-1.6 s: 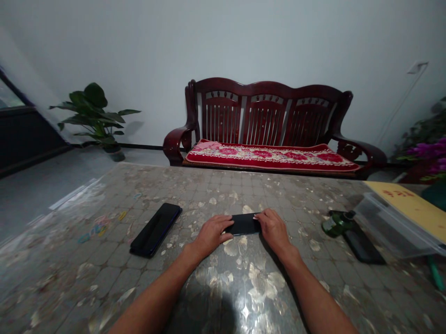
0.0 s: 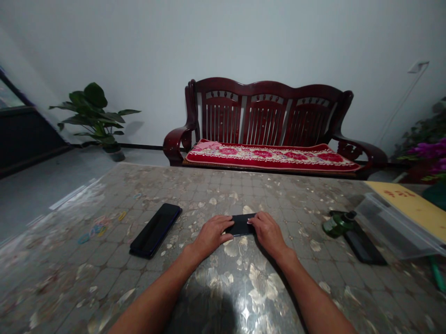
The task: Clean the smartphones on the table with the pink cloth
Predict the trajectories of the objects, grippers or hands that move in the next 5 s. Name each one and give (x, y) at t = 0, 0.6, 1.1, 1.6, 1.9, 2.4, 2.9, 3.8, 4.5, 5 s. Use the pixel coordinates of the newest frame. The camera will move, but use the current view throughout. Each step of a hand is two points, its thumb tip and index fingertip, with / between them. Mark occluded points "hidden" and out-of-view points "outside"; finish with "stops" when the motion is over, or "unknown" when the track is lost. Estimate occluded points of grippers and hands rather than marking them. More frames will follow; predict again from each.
small pink cloth: (249, 222) (251, 220) (254, 217) (257, 216) (250, 221) (249, 221) (250, 220) (248, 221) (255, 216) (255, 217)

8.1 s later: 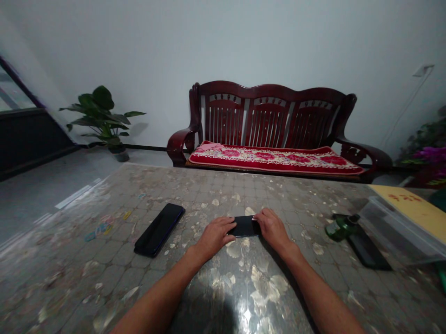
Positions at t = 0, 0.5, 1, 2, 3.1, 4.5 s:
left hand: (233, 237)/(237, 225) (234, 238)/(237, 226) (235, 236)/(238, 224) (235, 234)/(239, 221) (238, 229)/(242, 217) (237, 230)/(241, 217)

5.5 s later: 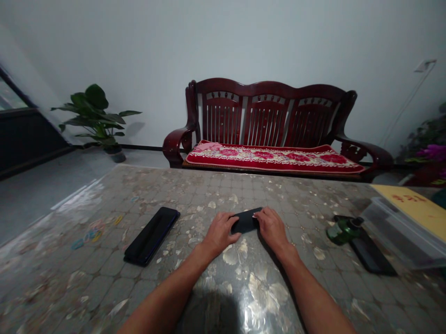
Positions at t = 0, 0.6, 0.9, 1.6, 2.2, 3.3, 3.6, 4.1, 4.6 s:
black smartphone: (245, 221) (247, 224) (251, 227) (251, 228) (252, 227) (253, 227) (251, 227) stops
small pink cloth: (255, 216) (249, 219) (252, 217) (249, 224) (250, 218) (255, 217) (248, 219) (247, 225) (249, 227)
left hand: (237, 234)/(239, 219) (248, 250)/(244, 225) (249, 254)/(249, 233) (248, 247)/(246, 236) (246, 248)/(245, 235) (250, 250)/(249, 244) stops
right hand: (259, 216)/(253, 218) (254, 218)/(249, 221) (256, 218)/(250, 219) (257, 225)/(247, 227) (255, 219)/(249, 220) (260, 217)/(253, 217) (253, 219)/(247, 221) (254, 226)/(245, 229) (256, 226)/(246, 228)

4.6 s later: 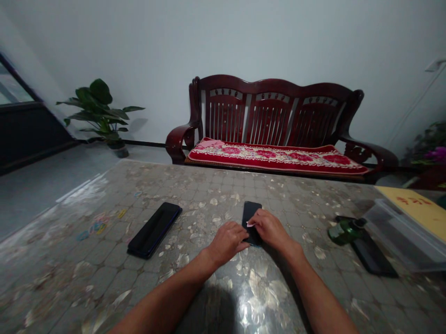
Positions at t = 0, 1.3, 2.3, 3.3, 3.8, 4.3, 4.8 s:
black smartphone: (252, 223) (252, 222) (252, 222) (242, 223) (243, 232) stops
small pink cloth: (250, 225) (257, 227) (267, 229) (277, 225) (262, 223) (259, 237) (258, 236)
left hand: (248, 246)/(247, 240) (249, 245)/(248, 239) (247, 245)/(247, 238) (226, 227)/(234, 210) (235, 245)/(236, 221) stops
right hand: (257, 223)/(248, 226) (264, 227)/(254, 229) (263, 233)/(260, 232) (273, 218)/(272, 214) (265, 224)/(258, 223) (266, 234)/(258, 239) (266, 236)/(257, 240)

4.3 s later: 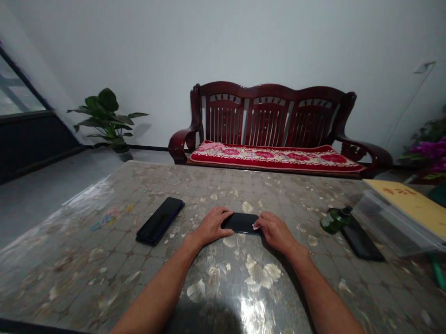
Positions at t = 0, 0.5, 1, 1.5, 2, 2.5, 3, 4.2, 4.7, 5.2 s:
small pink cloth: (256, 226) (255, 226) (257, 224) (256, 215) (254, 212) (249, 213) (248, 213) (261, 219) (254, 220) (253, 220)
left hand: (232, 233)/(234, 214) (233, 232)/(233, 213) (235, 230)/(235, 212) (241, 226)/(240, 210) stops
right hand: (261, 223)/(254, 229) (262, 226)/(253, 229) (262, 226)/(254, 228) (262, 216)/(254, 216) (259, 213)/(252, 214) (255, 212)/(248, 214) (254, 213)/(246, 215) (268, 220)/(259, 221) (260, 220)/(253, 223) (260, 220)/(252, 222)

